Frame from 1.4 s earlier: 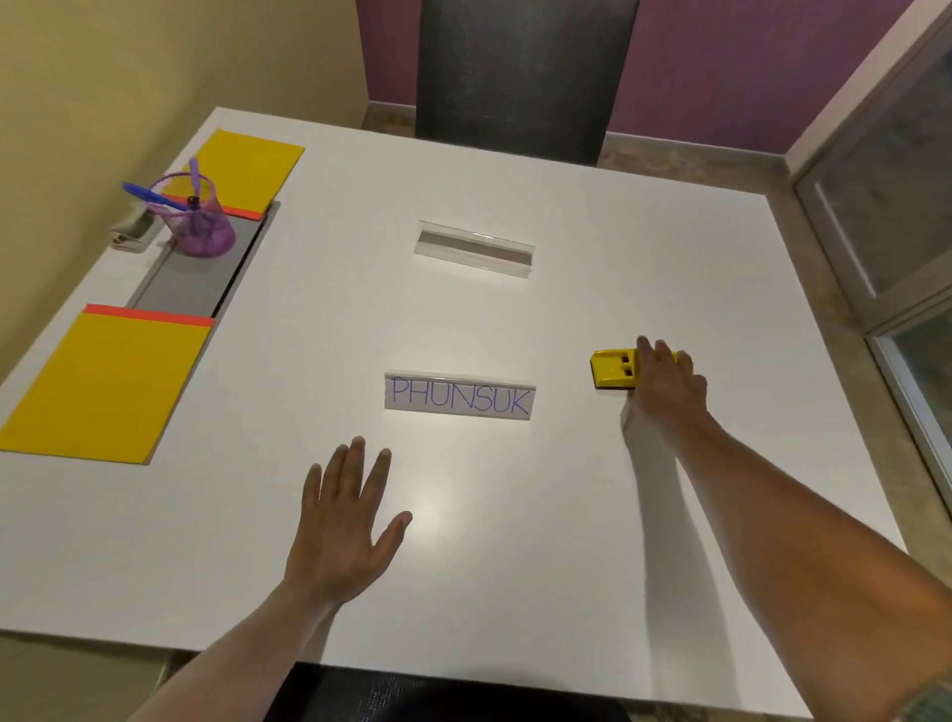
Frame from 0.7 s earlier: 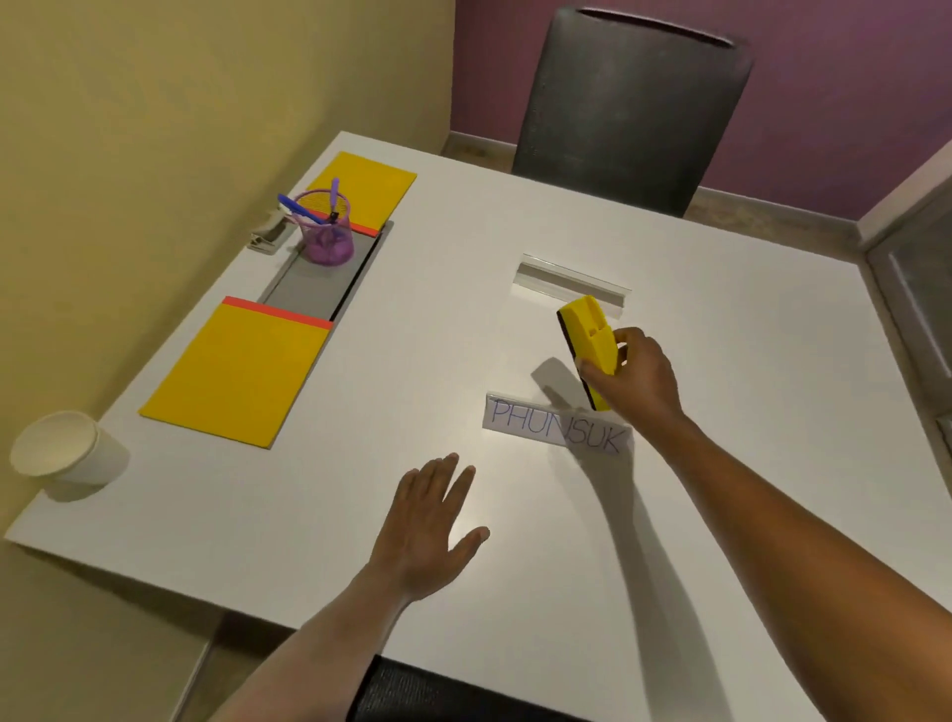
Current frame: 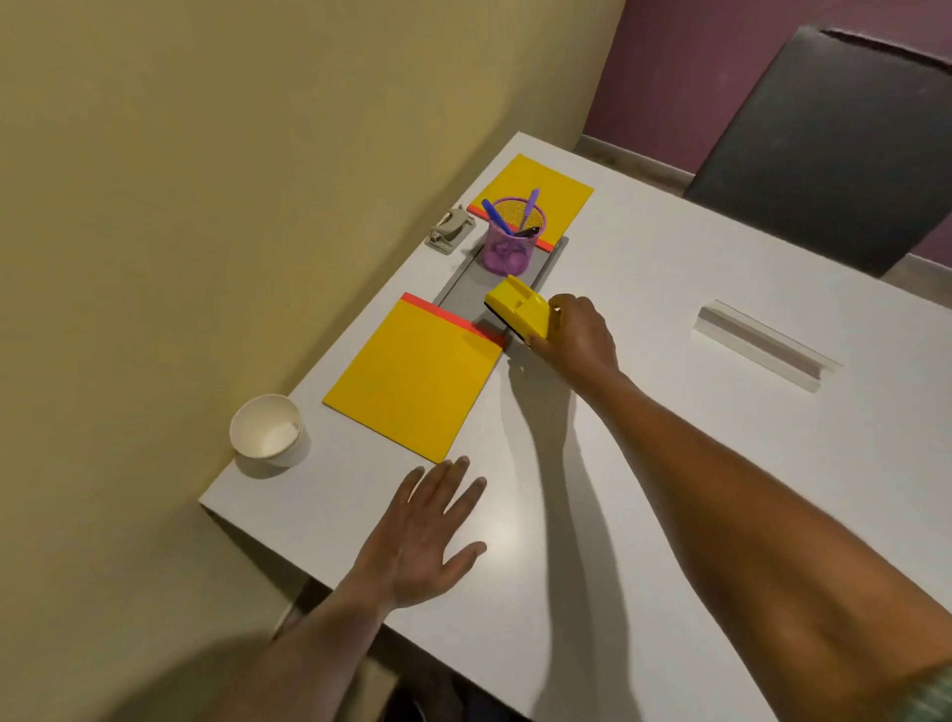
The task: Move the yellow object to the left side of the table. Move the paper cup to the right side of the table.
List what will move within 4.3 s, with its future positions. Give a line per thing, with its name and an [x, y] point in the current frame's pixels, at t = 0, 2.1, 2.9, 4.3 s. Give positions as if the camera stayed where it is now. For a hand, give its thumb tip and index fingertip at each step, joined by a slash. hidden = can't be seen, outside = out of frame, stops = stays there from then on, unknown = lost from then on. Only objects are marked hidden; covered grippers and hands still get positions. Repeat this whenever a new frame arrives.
yellow whiteboard eraser: [525, 313] [475, 296] stops
white paper cup: [266, 427] [448, 483] outside outside
white paper cup: [287, 450] [410, 493] outside outside
left hand: [475, 542]/[473, 477] [484, 553]/[472, 501] outside outside
right hand: [525, 338]/[548, 311] [472, 479]/[481, 461] outside outside

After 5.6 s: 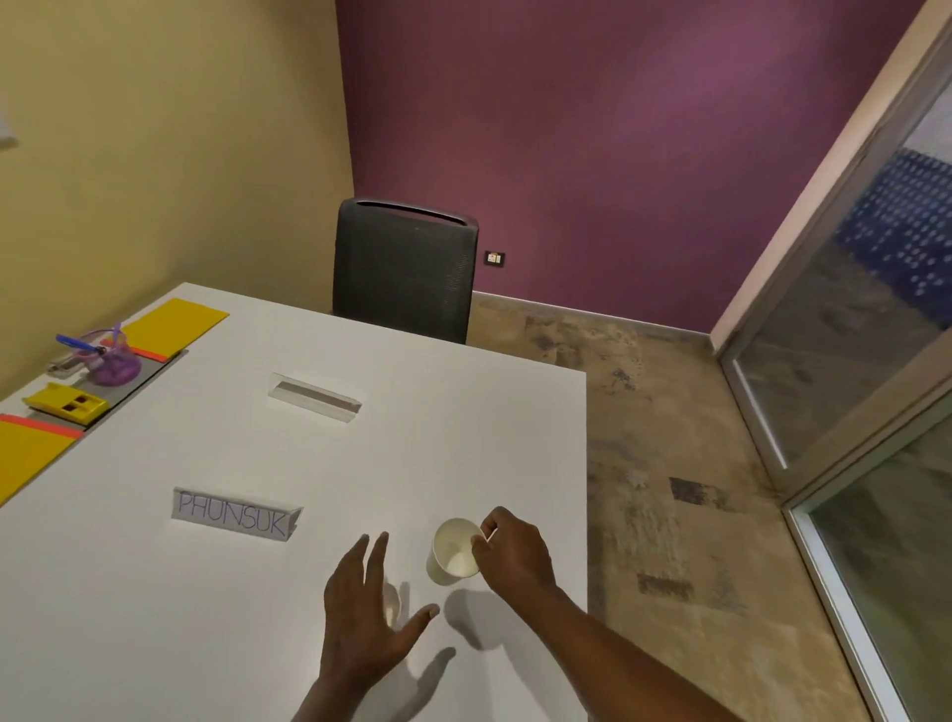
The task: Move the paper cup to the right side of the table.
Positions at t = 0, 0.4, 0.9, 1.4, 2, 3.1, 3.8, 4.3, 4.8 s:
white paper cup: [457, 548] [555, 534] [664, 516] [672, 444] [621, 343] [573, 270] [486, 271] [434, 261] [388, 223]
left hand: [438, 609]/[386, 538] [541, 580]/[492, 518] [622, 565]/[578, 521] [635, 484]/[595, 451] [591, 374]/[560, 355] [559, 356]/[533, 366] [493, 356]/[467, 350] [466, 351]/[432, 345] [444, 327]/[416, 346]
right hand: [483, 533]/[489, 538] [582, 521]/[589, 526] [686, 504]/[689, 506] [687, 432]/[699, 432] [632, 334]/[640, 334] [575, 262]/[581, 259] [481, 259]/[486, 257] [427, 250]/[432, 248] [379, 212]/[382, 210]

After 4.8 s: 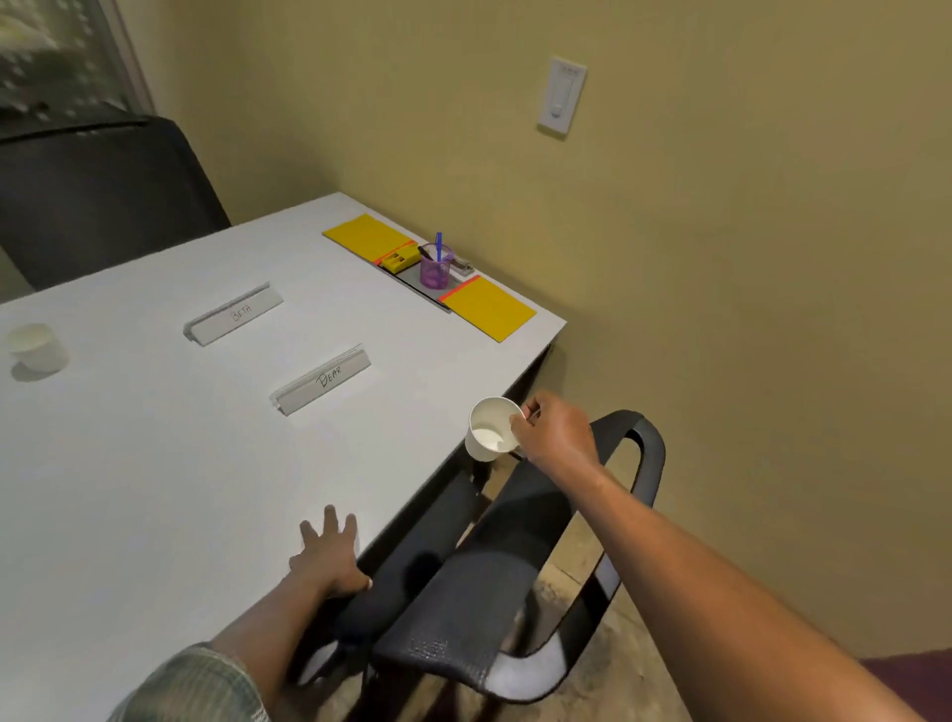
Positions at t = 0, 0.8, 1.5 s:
white paper cup: [492, 429] [480, 370] [452, 349]
left hand: [372, 580]/[350, 512] [419, 488]/[371, 454] [444, 461]/[389, 447]
right hand: [520, 414]/[525, 420] [492, 355]/[497, 355] [462, 335]/[464, 335]

